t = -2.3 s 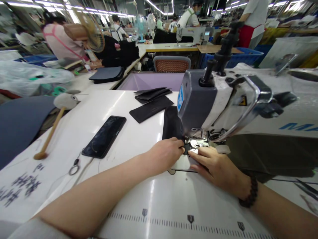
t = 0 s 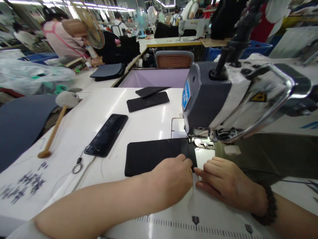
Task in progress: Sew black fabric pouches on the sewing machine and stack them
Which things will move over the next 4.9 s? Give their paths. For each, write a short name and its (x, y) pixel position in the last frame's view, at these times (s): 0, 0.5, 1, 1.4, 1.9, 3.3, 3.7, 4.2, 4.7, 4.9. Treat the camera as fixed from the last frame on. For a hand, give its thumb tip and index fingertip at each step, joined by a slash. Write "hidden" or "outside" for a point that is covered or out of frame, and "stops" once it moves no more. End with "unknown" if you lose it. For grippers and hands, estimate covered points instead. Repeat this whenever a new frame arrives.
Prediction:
black fabric pouch: (160, 157) (160, 143) (160, 132) (160, 131) (159, 118) (177, 139) stops
left hand: (186, 181)/(183, 182) (183, 160)/(183, 162) (183, 147)/(185, 145) (183, 148)/(186, 144) (146, 130)/(162, 112) (189, 158)/(189, 152) (189, 157)/(189, 151) (188, 156)/(190, 150) (188, 162)/(189, 160) (187, 165)/(188, 164)
right hand: (198, 182)/(197, 178) (195, 169)/(192, 156) (195, 164)/(192, 150) (195, 164)/(192, 150) (196, 163)/(192, 150) (197, 164)/(194, 160) (197, 163)/(193, 158) (196, 163)/(193, 158) (197, 169)/(196, 169) (198, 170)/(196, 169)

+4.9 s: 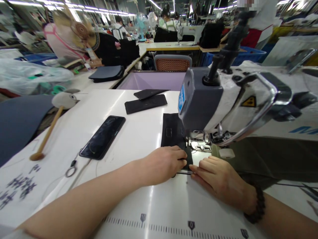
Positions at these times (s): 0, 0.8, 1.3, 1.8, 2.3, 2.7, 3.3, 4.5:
black fabric pouch: (175, 141) (173, 124) (172, 122) (154, 150) (156, 160) (157, 152) (157, 135) (153, 112)
left hand: (183, 168)/(184, 167) (184, 149)/(183, 149) (184, 147)/(182, 147) (184, 172)/(178, 172) (181, 186)/(178, 186) (179, 173)/(180, 172) (179, 151)/(183, 148) (180, 196)/(188, 187)
right hand: (194, 173)/(193, 173) (191, 164)/(188, 152) (192, 164)/(188, 153) (193, 166)/(189, 155) (193, 182)/(193, 182) (193, 174)/(190, 168) (192, 166)/(189, 156) (244, 158)/(239, 155)

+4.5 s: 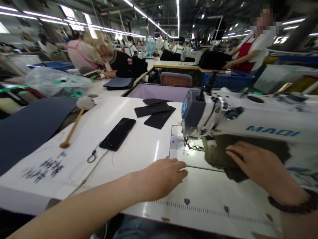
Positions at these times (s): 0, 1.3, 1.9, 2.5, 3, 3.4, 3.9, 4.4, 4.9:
black fabric pouch with olive lining: (243, 154) (256, 162) (181, 197) (178, 167) (176, 166) (176, 170) stops
left hand: (180, 178)/(186, 174) (176, 176)/(186, 172) (153, 195)/(165, 198) (156, 173)/(161, 180) (149, 164)/(150, 146) (149, 171)/(154, 162) stops
right hand: (226, 153)/(224, 153) (277, 162)/(272, 163) outside/(210, 232) (203, 171)/(199, 174) (204, 177)/(196, 167) (200, 182)/(194, 171) (196, 181)/(195, 171) (196, 182)/(194, 171) (195, 176)/(194, 167)

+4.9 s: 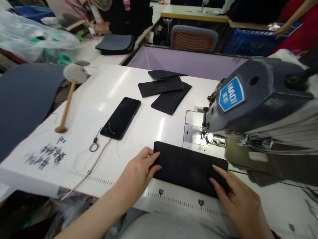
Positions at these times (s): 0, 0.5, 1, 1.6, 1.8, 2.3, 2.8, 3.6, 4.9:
black fabric pouch with olive lining: (189, 168) (187, 167) (187, 166) (188, 167) (190, 169) (188, 168) (191, 150) (194, 129) (193, 131)
left hand: (157, 164)/(161, 154) (161, 161)/(161, 154) (162, 162)/(162, 154) (162, 162)/(162, 154) (163, 165)/(175, 158) (188, 179)/(186, 152) (187, 160)/(190, 152) (202, 149)/(200, 136) (198, 156)/(196, 156)
right hand: (215, 179)/(213, 167) (216, 177)/(212, 166) (219, 175)/(213, 164) (221, 175)/(219, 166) (221, 178)/(210, 166) (194, 180)/(195, 160) (211, 179)/(205, 169) (211, 162)/(204, 153) (210, 163)/(205, 158)

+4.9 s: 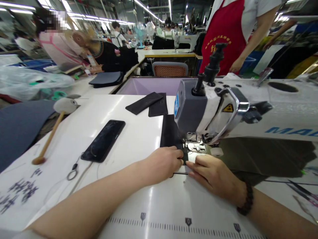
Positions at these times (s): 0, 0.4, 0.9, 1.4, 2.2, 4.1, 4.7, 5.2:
black fabric pouch with olive lining: (172, 141) (171, 133) (170, 126) (169, 125) (156, 162) hidden (174, 154) (172, 142)
left hand: (180, 167)/(179, 168) (181, 156)/(179, 158) (181, 153)/(179, 152) (181, 154)/(180, 150) (178, 180)/(178, 181) unknown
right hand: (190, 172)/(187, 168) (190, 163)/(186, 155) (191, 163)/(186, 155) (191, 163)/(186, 155) (192, 178)/(191, 176) (191, 166)/(187, 157) (192, 174)/(187, 169) (191, 167)/(187, 161)

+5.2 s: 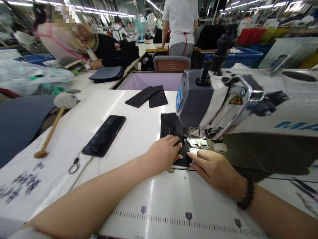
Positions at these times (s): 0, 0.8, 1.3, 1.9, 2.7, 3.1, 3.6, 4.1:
black fabric pouch with olive lining: (173, 138) (173, 137) (173, 138) (173, 132) (171, 122) (170, 121) (156, 156) (157, 156)
left hand: (182, 156)/(180, 148) (182, 155)/(181, 146) (182, 160)/(182, 156) (183, 159)/(183, 159) (182, 150)/(183, 147) (182, 150)/(182, 146) (183, 174)/(183, 174) (181, 178)/(184, 174)
right hand: (192, 163)/(188, 157) (192, 162)/(187, 156) (191, 168)/(188, 163) (191, 166)/(186, 158) (190, 160)/(186, 151) (190, 160)/(186, 152) (193, 173)/(191, 171) (192, 177)/(190, 174)

